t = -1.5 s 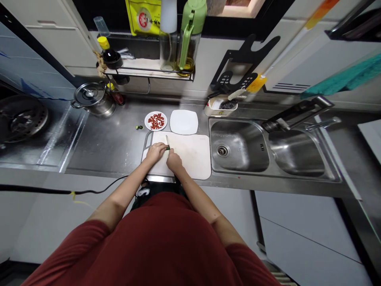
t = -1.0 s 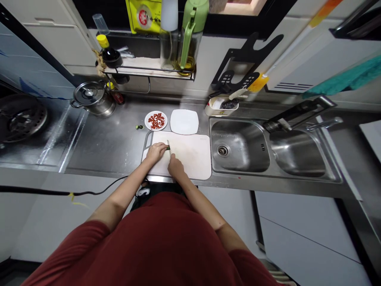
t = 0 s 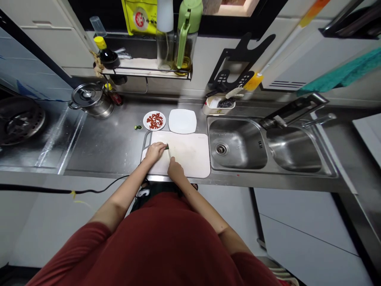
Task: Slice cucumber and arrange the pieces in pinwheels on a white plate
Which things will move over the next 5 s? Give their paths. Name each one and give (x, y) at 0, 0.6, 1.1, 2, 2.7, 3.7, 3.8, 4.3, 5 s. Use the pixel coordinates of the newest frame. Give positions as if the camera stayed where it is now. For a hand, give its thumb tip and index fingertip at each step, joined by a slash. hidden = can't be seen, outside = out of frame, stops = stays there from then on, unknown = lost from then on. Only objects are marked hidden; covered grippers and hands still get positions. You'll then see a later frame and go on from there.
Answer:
kitchen knife with black handle: (170, 154) (168, 146) (171, 153) (172, 153) (186, 153) (188, 155) (188, 155) (187, 155) (182, 152)
thin cucumber slice: hidden hidden hidden (169, 146) (170, 144) (155, 135) stops
left hand: (165, 148)/(168, 146) (165, 148)/(168, 146) (165, 148)/(168, 146) (164, 147)/(165, 142) (169, 143)/(167, 139) (155, 136)/(154, 133) (155, 135)/(154, 133) (155, 136)/(155, 134) (163, 144)/(164, 142)
right hand: (173, 168)/(171, 162) (169, 157)/(169, 151) (172, 167)/(171, 161) (177, 163)/(175, 159) (191, 158)/(186, 152) (192, 162)/(190, 155) (192, 162)/(190, 155) (192, 161)/(190, 155) (183, 159)/(183, 162)

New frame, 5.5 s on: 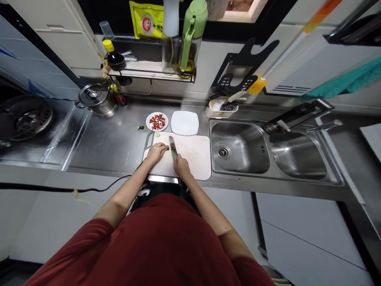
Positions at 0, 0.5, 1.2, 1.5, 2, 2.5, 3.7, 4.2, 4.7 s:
right hand: (177, 160)/(176, 159) (175, 160)/(175, 159) (175, 165)/(174, 161) (176, 168)/(175, 164) (175, 168)/(174, 163) (173, 165)/(172, 159) (173, 164)/(172, 159) (172, 165)/(171, 160) (171, 161)/(171, 156)

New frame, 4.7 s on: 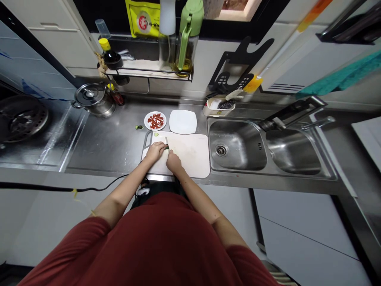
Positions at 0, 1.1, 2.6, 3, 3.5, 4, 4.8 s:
kitchen knife with black handle: (168, 148) (168, 146) (169, 151) (170, 154) (169, 151) (169, 150) (179, 152)
left hand: (165, 148)/(168, 147) (165, 148)/(168, 146) (165, 148)/(168, 147) (165, 148)/(168, 147) (165, 148)/(168, 147) (164, 148)/(168, 147) (161, 143)/(163, 140)
right hand: (170, 160)/(169, 155) (169, 158)/(169, 152) (171, 164)/(170, 158) (173, 168)/(172, 163) (171, 164)/(171, 159) (172, 162)/(171, 158) (186, 160)/(184, 156)

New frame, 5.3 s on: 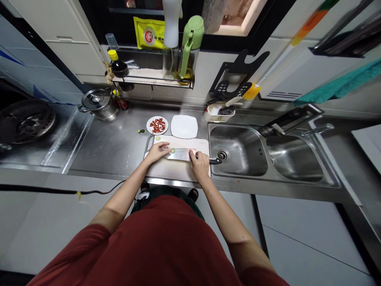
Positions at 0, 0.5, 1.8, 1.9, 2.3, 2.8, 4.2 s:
kitchen knife with black handle: (185, 155) (185, 157) (187, 158) (187, 158) (187, 157) (188, 153) (171, 151)
thin cucumber slice: (173, 150) (171, 152) (160, 139) stops
left hand: (171, 150)/(169, 144) (172, 154)/(172, 151) (159, 140)/(159, 138) (160, 139)/(160, 138) (158, 139)/(158, 137) (156, 144)/(156, 142) (166, 152)/(169, 151)
right hand: (194, 158)/(190, 151) (195, 159)/(190, 152) (195, 164)/(193, 156) (195, 164)/(192, 156) (195, 164)/(193, 156) (194, 161)/(192, 155) (174, 161)/(174, 159)

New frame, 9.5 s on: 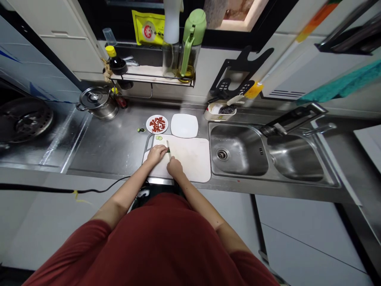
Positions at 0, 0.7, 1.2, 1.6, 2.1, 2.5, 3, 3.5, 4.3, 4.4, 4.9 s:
kitchen knife with black handle: (170, 153) (170, 152) (169, 151) (170, 157) (174, 162) (181, 160) (185, 161) stops
thin cucumber slice: hidden hidden hidden hidden (170, 151) (173, 151) (171, 154) (170, 155) (162, 138) stops
left hand: (166, 151)/(169, 151) (166, 151)/(169, 150) (166, 151)/(169, 151) (166, 151)/(168, 151) (167, 151)/(168, 149) (162, 147)/(164, 144) (170, 154)/(170, 149) (170, 154)/(169, 152) (161, 138)/(161, 136) stops
right hand: (171, 164)/(171, 161) (171, 162)/(171, 160) (171, 162)/(170, 160) (172, 168)/(172, 166) (178, 172)/(177, 170) (188, 168)/(186, 165) (193, 165)/(190, 157) (194, 166)/(190, 156) stops

